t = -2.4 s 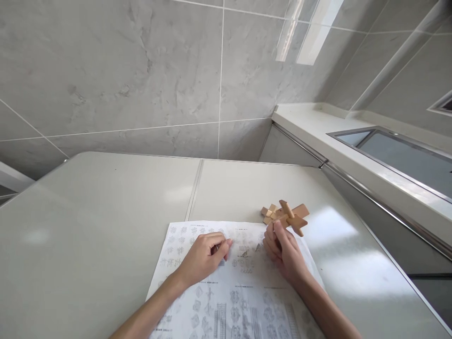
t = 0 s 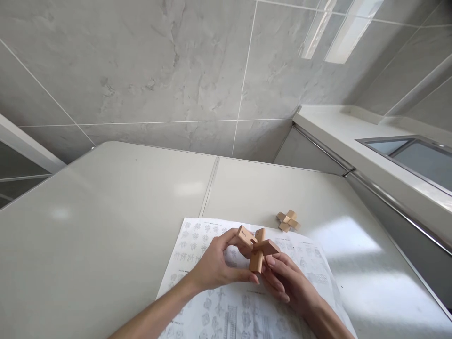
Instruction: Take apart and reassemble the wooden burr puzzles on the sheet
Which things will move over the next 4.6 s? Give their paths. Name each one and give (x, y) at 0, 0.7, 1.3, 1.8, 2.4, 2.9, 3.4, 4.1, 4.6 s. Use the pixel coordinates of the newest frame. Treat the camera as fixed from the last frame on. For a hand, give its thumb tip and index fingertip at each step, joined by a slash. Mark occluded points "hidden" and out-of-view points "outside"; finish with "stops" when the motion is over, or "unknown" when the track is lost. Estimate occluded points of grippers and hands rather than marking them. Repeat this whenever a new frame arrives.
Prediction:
notched wooden puzzle piece: (267, 248) (244, 242) (218, 213) (206, 211) (201, 218) stops
notched wooden puzzle piece with dark mark: (250, 240) (265, 229) (262, 232) (261, 233) (255, 242) (251, 250) (252, 250) (249, 244) (250, 244)
slotted wooden puzzle piece with rounded edge: (258, 252) (269, 234) (264, 237) (262, 238) (257, 245) (250, 252) (252, 253) (260, 253) (259, 253)
left hand: (264, 288)/(255, 247) (245, 244)/(236, 244) (213, 217)/(217, 213) (200, 213)/(203, 208) (232, 224)/(233, 221) (242, 230)/(244, 237) (243, 231)/(245, 238) (241, 229)/(243, 235) (242, 229)/(243, 234)
right hand: (265, 255)/(263, 276) (270, 246)/(268, 260) (267, 245)/(266, 261) (266, 247)/(266, 263) (260, 256)/(260, 270) (262, 263)/(249, 252) (263, 262)/(250, 246) (263, 253)/(255, 248) (263, 253)/(257, 250)

